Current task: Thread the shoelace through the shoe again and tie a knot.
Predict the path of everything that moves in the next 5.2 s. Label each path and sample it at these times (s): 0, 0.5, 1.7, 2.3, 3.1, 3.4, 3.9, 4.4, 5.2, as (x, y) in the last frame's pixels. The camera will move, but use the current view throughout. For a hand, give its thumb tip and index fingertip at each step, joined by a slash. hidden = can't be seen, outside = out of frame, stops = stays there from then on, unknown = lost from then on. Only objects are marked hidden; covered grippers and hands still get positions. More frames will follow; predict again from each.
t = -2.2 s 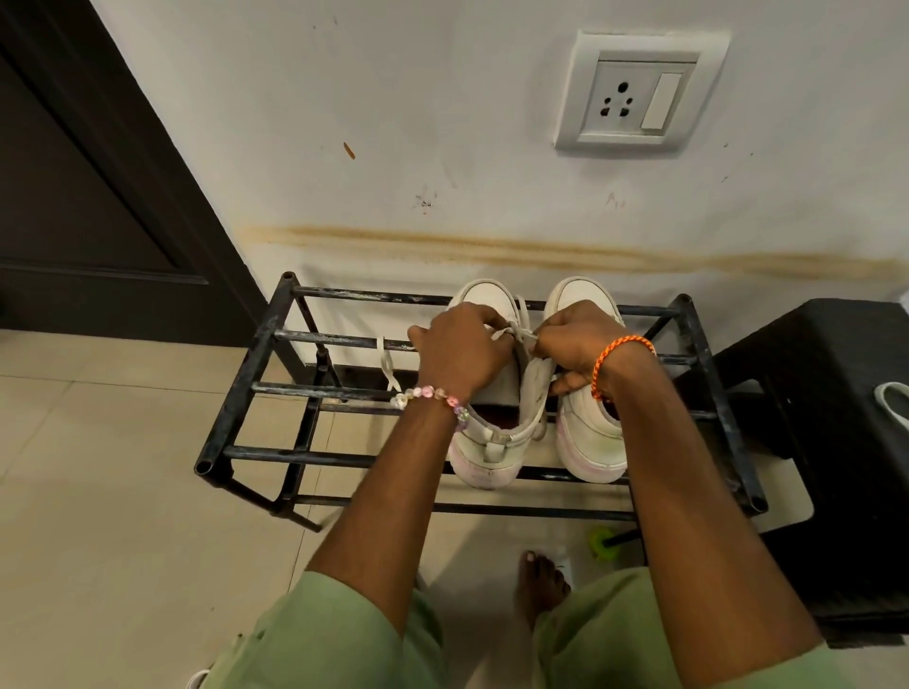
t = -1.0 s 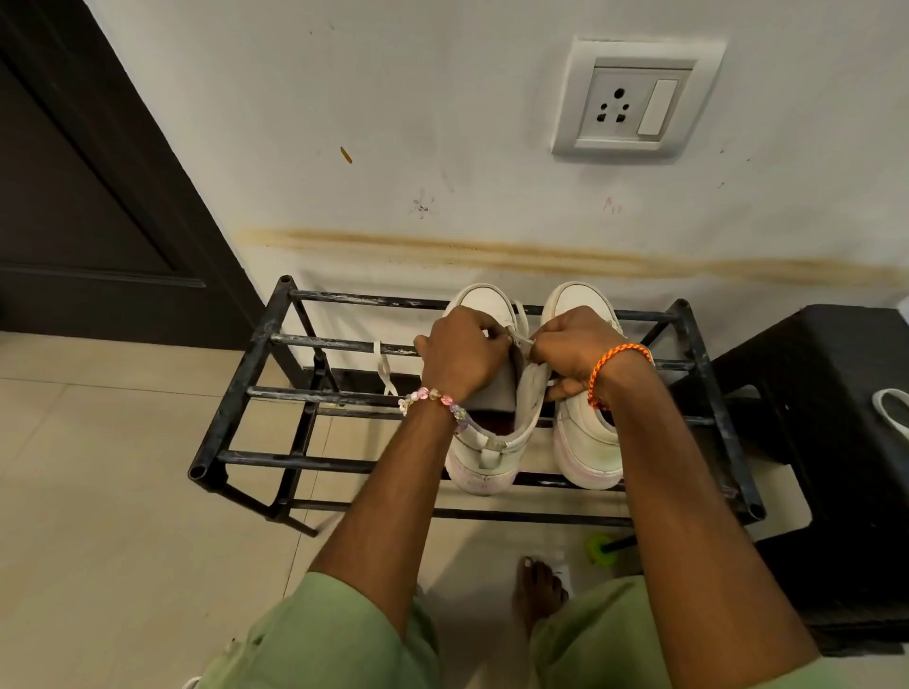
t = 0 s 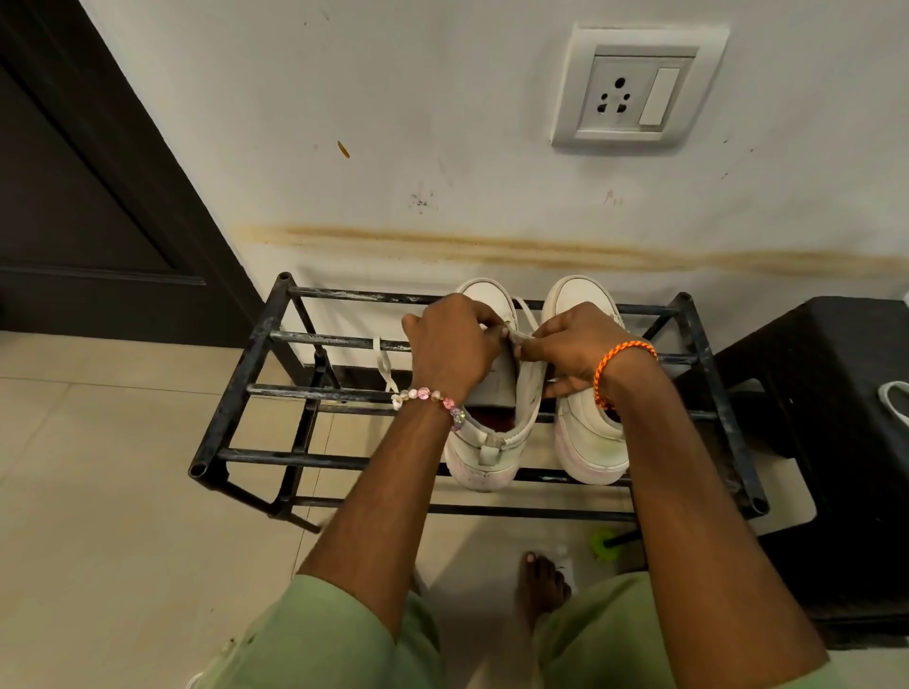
loose white shoelace: (511, 330) (460, 319) (453, 338) (452, 349) (392, 372) (473, 329) (465, 330) (485, 298) (475, 318)
left hand: (503, 315)/(500, 311) (449, 268)/(458, 266) (458, 277)/(463, 286) (483, 312)/(480, 322) (497, 355)/(464, 333) (473, 355)/(457, 339) (468, 359)/(465, 327) (458, 354)/(459, 330) (459, 349)/(457, 335)
right hand: (514, 353)/(521, 353) (513, 352)/(521, 363) (514, 353)/(520, 361) (518, 357)/(523, 364) (496, 334)/(491, 326) (498, 320)/(498, 316) (480, 333)/(476, 340) (509, 259)/(514, 259) (495, 295)/(493, 292)

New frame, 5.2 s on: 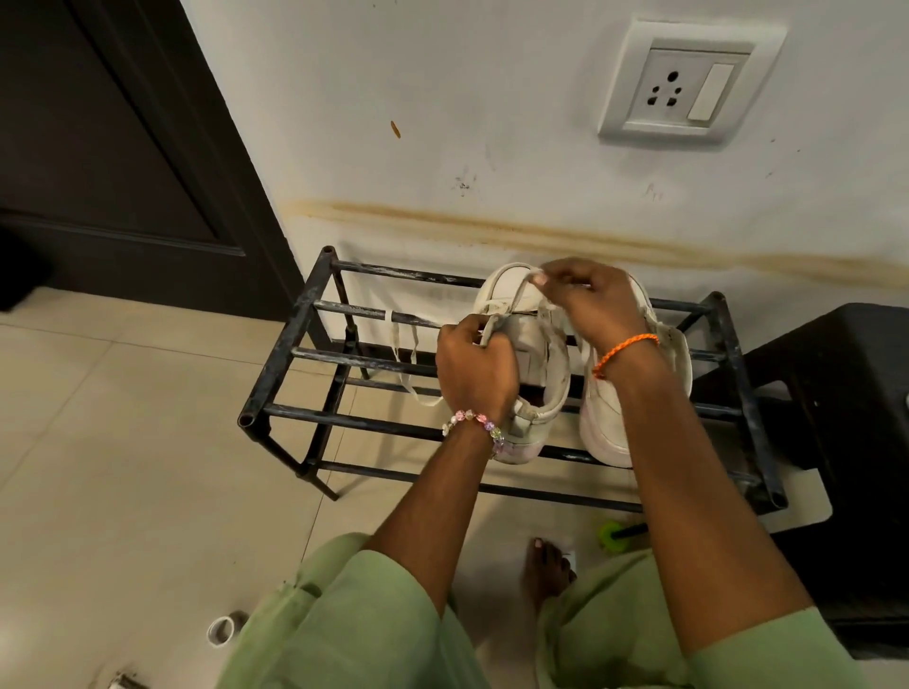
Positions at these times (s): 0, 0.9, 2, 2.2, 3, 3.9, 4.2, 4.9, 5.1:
loose white shoelace: (511, 298) (509, 304) (517, 288) (527, 284) (518, 308) (561, 298) (535, 306) (537, 299) (545, 307)
left hand: (494, 327)/(491, 315) (493, 326)/(495, 318) (493, 324)/(491, 316) (494, 324)/(491, 316) (491, 329)/(491, 320) (526, 312)/(532, 285) (525, 310)/(531, 299) (538, 266)/(533, 258) (561, 293)/(543, 302)
right hand: (533, 277)/(531, 275) (524, 299)/(514, 294) (532, 266)/(529, 264) (554, 258)/(557, 254) (538, 299)/(528, 300) (593, 281)/(580, 275) (541, 297)/(544, 307) (545, 314)/(545, 312) (556, 315)/(557, 322)

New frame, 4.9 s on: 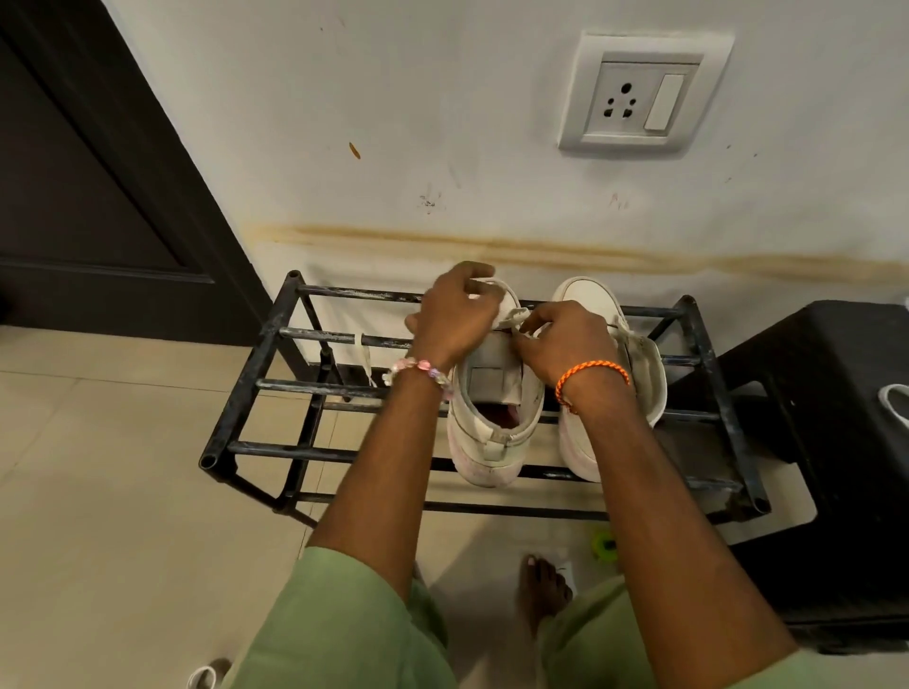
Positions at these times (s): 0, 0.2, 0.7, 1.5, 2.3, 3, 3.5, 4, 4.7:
loose white shoelace: (508, 315) (518, 322) (483, 319) (501, 292) (512, 326) (507, 322) (497, 320) (482, 294) (495, 284)
left hand: (507, 282)/(501, 273) (532, 307)/(516, 317) (449, 298)/(472, 303) (498, 274)/(498, 267) (510, 326)/(508, 328) (511, 322)/(506, 303) (505, 302)/(508, 309) (486, 294)/(487, 280) (498, 268)/(498, 265)

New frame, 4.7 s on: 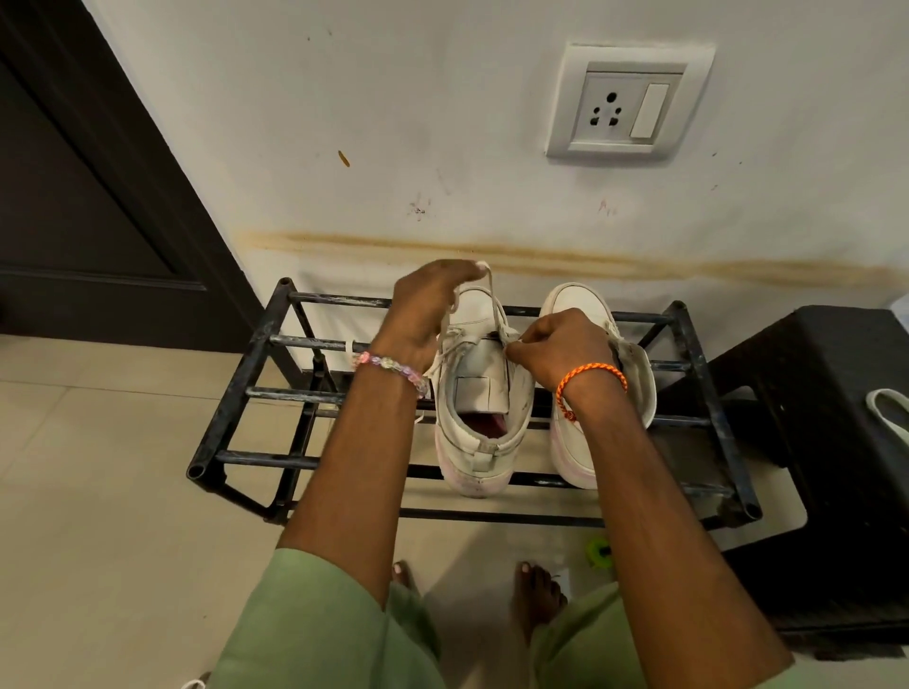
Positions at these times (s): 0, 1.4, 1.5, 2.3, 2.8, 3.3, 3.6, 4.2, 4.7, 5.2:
loose white shoelace: (483, 291) (474, 326) (476, 331) (434, 352) (478, 315) (469, 340) (470, 339) (496, 325) (482, 334) (519, 326)
left hand: (486, 275)/(486, 272) (493, 328)/(480, 319) (479, 332)/(467, 321) (433, 313)/(417, 295) (482, 374)/(460, 358) (480, 377)/(461, 361) (479, 379)/(463, 363) (472, 377)/(459, 356) (475, 378)/(465, 359) (479, 378)/(469, 365)
right hand: (506, 344)/(512, 347) (505, 347)/(512, 350) (504, 347)/(511, 350) (481, 341)/(470, 328) (495, 299)/(494, 296) (489, 333)/(486, 329) (487, 331)/(484, 324) (494, 304)/(497, 305) (490, 328)/(485, 324) (521, 288)/(530, 298)

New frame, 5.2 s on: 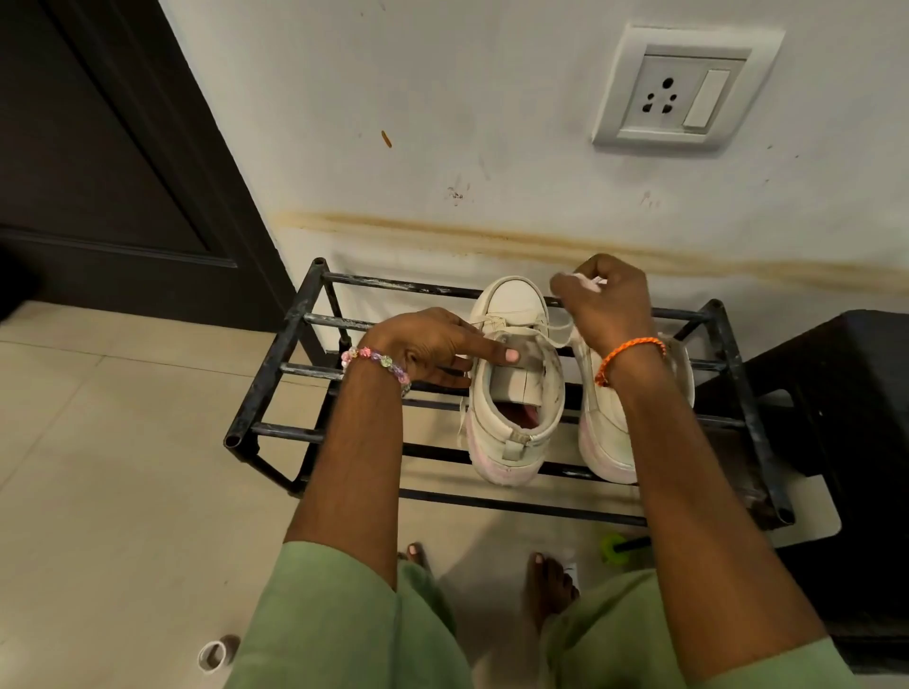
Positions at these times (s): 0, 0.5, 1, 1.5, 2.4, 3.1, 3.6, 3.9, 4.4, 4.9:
loose white shoelace: (557, 315) (518, 322) (551, 311) (524, 322) (554, 287) (513, 328) (517, 327) (524, 341) (550, 326) (575, 283)
left hand: (515, 365)/(503, 352) (514, 363)/(500, 354) (515, 358)/(503, 355) (515, 357)/(503, 352) (493, 348)/(489, 352) (480, 361)/(481, 355) (478, 361)/(479, 355) (485, 365)/(488, 360) (481, 365)/(480, 362) (484, 356)/(483, 358)
right hand: (561, 277)/(570, 287) (515, 328)/(521, 328) (555, 257)/(572, 275) (517, 323)/(522, 313) (564, 253)/(583, 258) (526, 332)/(524, 325) (514, 334)/(503, 321) (526, 343)/(524, 349) (542, 310)/(537, 326) (596, 248)/(601, 260)

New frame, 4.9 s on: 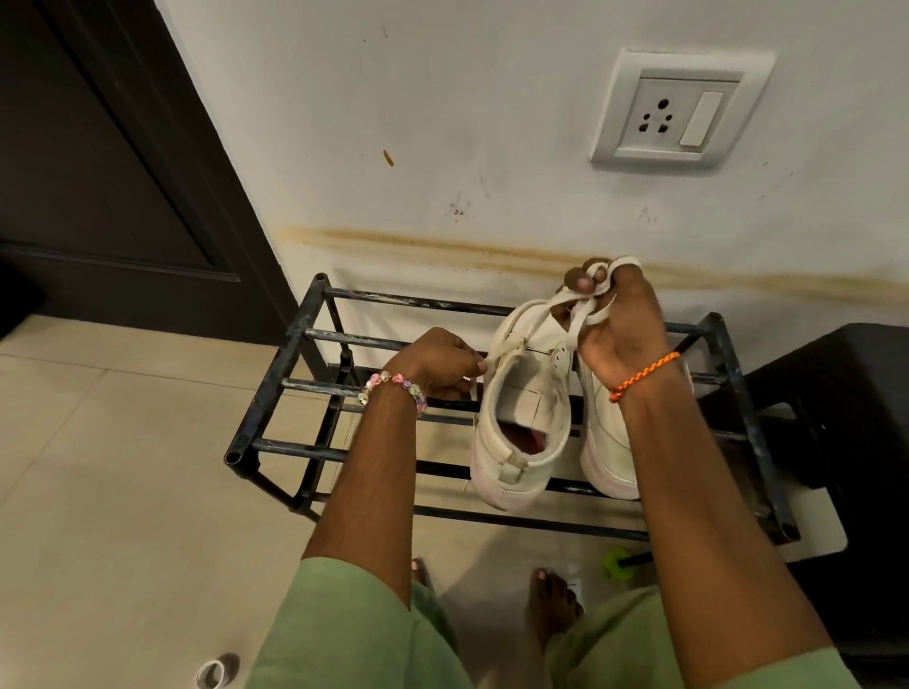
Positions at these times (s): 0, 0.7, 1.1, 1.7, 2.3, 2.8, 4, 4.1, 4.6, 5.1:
loose white shoelace: (575, 298) (580, 365) (573, 258) (753, 291) outside outside outside stops
left hand: (486, 370)/(484, 372) (536, 347)/(514, 358) (459, 260)/(477, 301) (768, 282)/(764, 311) outside outside outside outside outside outside
right hand: (595, 264)/(601, 276) (589, 282)/(588, 300) (646, 259)/(646, 291) (739, 315)/(758, 313) outside outside outside outside outside outside

